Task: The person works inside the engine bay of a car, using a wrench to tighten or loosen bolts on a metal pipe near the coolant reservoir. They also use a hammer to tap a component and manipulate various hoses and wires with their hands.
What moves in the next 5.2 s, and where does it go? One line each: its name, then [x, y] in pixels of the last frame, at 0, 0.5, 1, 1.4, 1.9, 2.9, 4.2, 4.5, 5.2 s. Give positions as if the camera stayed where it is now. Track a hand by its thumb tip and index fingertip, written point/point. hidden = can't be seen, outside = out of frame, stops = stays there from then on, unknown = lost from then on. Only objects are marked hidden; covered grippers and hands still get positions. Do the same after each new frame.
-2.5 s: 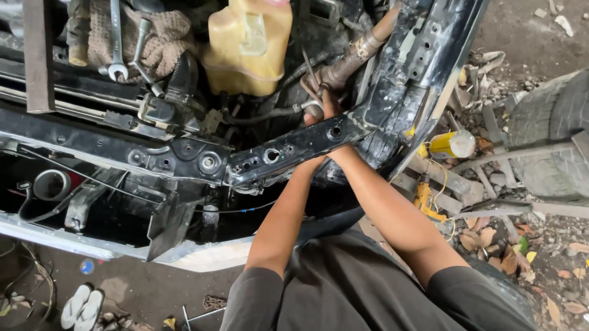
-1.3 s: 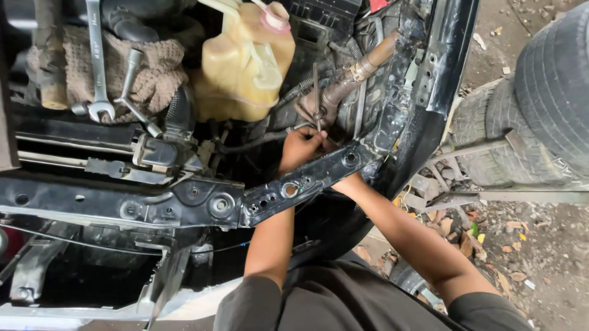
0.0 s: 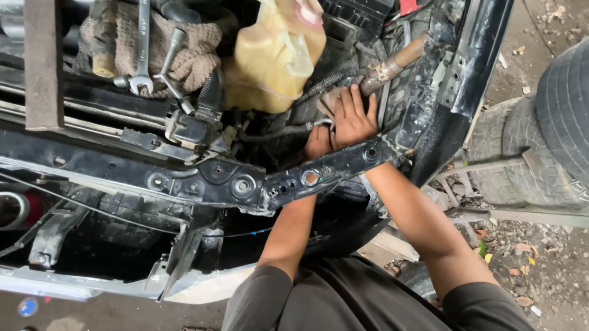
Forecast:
hammer with yellow and black handle: [103, 33] [103, 33] [103, 33] [103, 33] [103, 33] [103, 33] [103, 33] [103, 33] outside
thin metal wrench bar: [326, 109] [335, 117] [327, 119] [328, 117] [329, 114] hidden hidden hidden hidden
left hand: [333, 132]/[328, 127] [323, 126]/[324, 116] [321, 127]/[312, 118] [314, 134]/[312, 134] [305, 117]/[315, 119] [345, 65]/[326, 71] [360, 83]/[359, 53] [359, 98]/[358, 92] [374, 88]/[377, 62]
right hand: [333, 123]/[338, 98] [335, 119]/[343, 103] [339, 117]/[345, 97] [334, 118]/[351, 99] [341, 117]/[357, 97] [326, 136]/[339, 110] [349, 240]/[327, 229] unknown

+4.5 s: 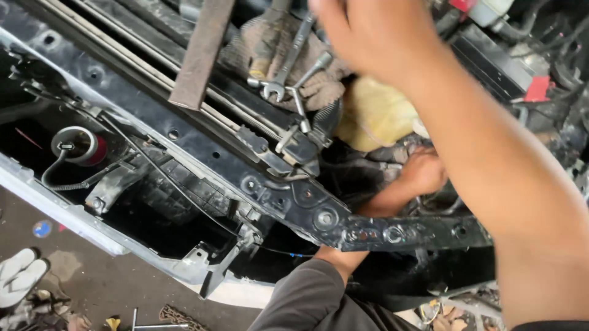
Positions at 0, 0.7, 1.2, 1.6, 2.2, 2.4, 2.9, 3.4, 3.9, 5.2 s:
hammer with yellow and black handle: [271, 33] outside outside outside outside outside outside outside outside outside
left hand: [450, 166]/[449, 159] [474, 166]/[492, 144] [473, 169]/[490, 148] [471, 170]/[487, 150] [470, 169]/[488, 150] [470, 169]/[487, 150] [471, 170]/[489, 151] [469, 169]/[487, 150] [467, 171]/[485, 152] [467, 169]/[484, 147]

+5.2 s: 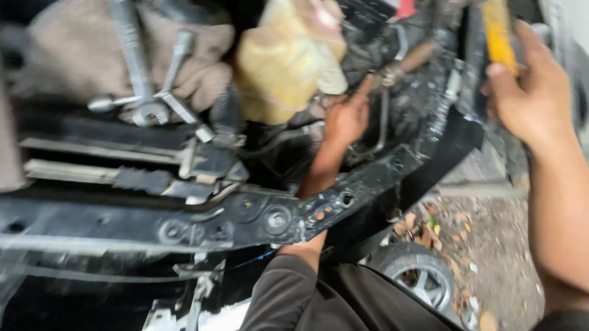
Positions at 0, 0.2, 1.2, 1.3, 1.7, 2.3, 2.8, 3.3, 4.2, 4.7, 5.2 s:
hammer with yellow and black handle: [504, 69] [461, 40] [138, 19] stops
thin metal wrench bar: hidden hidden hidden [327, 35] [353, 98] [349, 89] [359, 113] [340, 116] [352, 102] [363, 105] [359, 112]
left hand: [365, 103]/[369, 77] [356, 97]/[358, 70] [345, 102]/[344, 78] [342, 106]/[341, 83] [353, 104]/[350, 90] [315, 107]/[317, 99] [305, 115]/[299, 106] [319, 141]/[309, 132] [332, 140]/[323, 129] [329, 138]/[322, 136] [328, 136]/[323, 132]
right hand: [495, 69]/[518, 26] [458, 51]/[469, 2] unknown

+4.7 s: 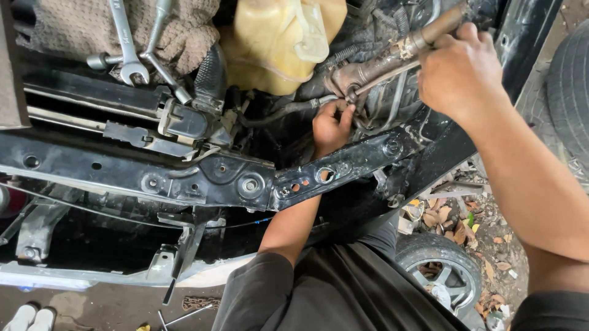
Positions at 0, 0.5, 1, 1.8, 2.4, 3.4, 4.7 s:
thin metal wrench bar: [394, 73] [388, 80] [376, 93] [369, 95] [350, 92] [351, 93] [356, 95]
left hand: [352, 107]/[346, 104] [351, 105]/[347, 100] [336, 98]/[341, 100] [332, 93]/[336, 103] [343, 100]/[344, 96] [339, 86]/[339, 93] [336, 82]/[332, 94]
right hand: [426, 76]/[431, 64] [412, 46]/[405, 40] [394, 97]/[406, 95] [387, 97]/[395, 96] [369, 97]/[379, 97] [373, 106]/[377, 103] [373, 110]/[386, 104]

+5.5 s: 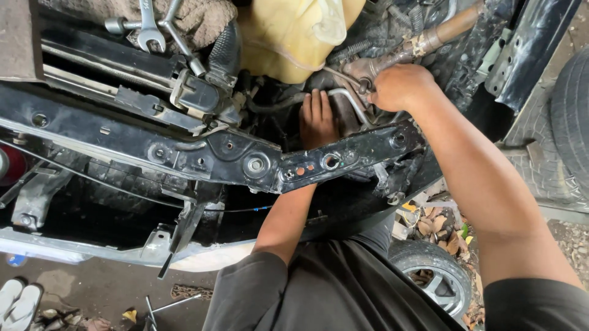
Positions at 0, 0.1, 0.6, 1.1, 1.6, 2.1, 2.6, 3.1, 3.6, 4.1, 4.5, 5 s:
thin metal wrench bar: [352, 81] [353, 85] [352, 83] [348, 85] [350, 81] [350, 82] [354, 81] [355, 80] [367, 87] [358, 86] [348, 81] [352, 77]
left hand: [335, 118]/[323, 94] [337, 123]/[331, 108] [325, 97]/[328, 106] [341, 84]/[332, 77] [347, 90]/[342, 83] [387, 112]/[380, 117] [386, 113]/[373, 113] [379, 117]/[374, 115] [383, 109]/[384, 115] [379, 119]/[378, 123] [376, 115]/[379, 112] [372, 112]/[370, 109]
right hand: [369, 103]/[385, 97] [369, 103]/[383, 98] [370, 107]/[383, 99] [374, 100]/[381, 95] [373, 107]/[382, 105] [374, 109]/[377, 101] [382, 106]/[380, 105] [372, 98]/[380, 97] [373, 91]/[378, 89] [371, 104]/[382, 103] [380, 101]/[380, 100] [382, 102]/[378, 98]

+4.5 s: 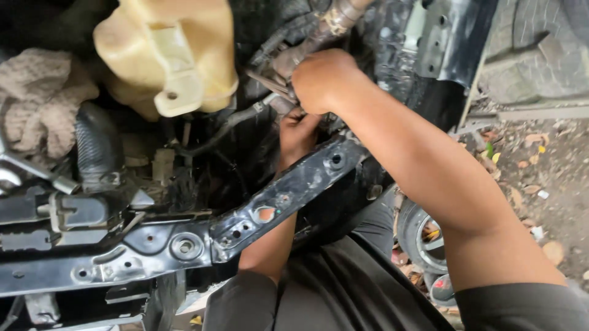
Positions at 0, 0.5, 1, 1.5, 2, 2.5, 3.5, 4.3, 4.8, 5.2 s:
thin metal wrench bar: [271, 85] [275, 77] [275, 83] [272, 86] [272, 85] [281, 76] [290, 70] [303, 95] [300, 99] [297, 100]
left hand: [318, 111]/[321, 105] [317, 104]/[316, 98] [323, 114]/[312, 115] [317, 107]/[313, 117] [311, 101]/[308, 112] [302, 109]/[296, 118] [291, 123]/[277, 118] [283, 114]/[294, 116] [269, 119]/[285, 123] [264, 110]/[279, 113]
right hand: [313, 98]/[315, 95] [313, 100]/[311, 93] [318, 113]/[322, 103] [288, 87]/[298, 77] [226, 67]/[221, 47] [224, 45]/outside [299, 52]/[296, 31] [334, 93]/[335, 79] [338, 89]/[341, 88] [339, 92]/[341, 88]

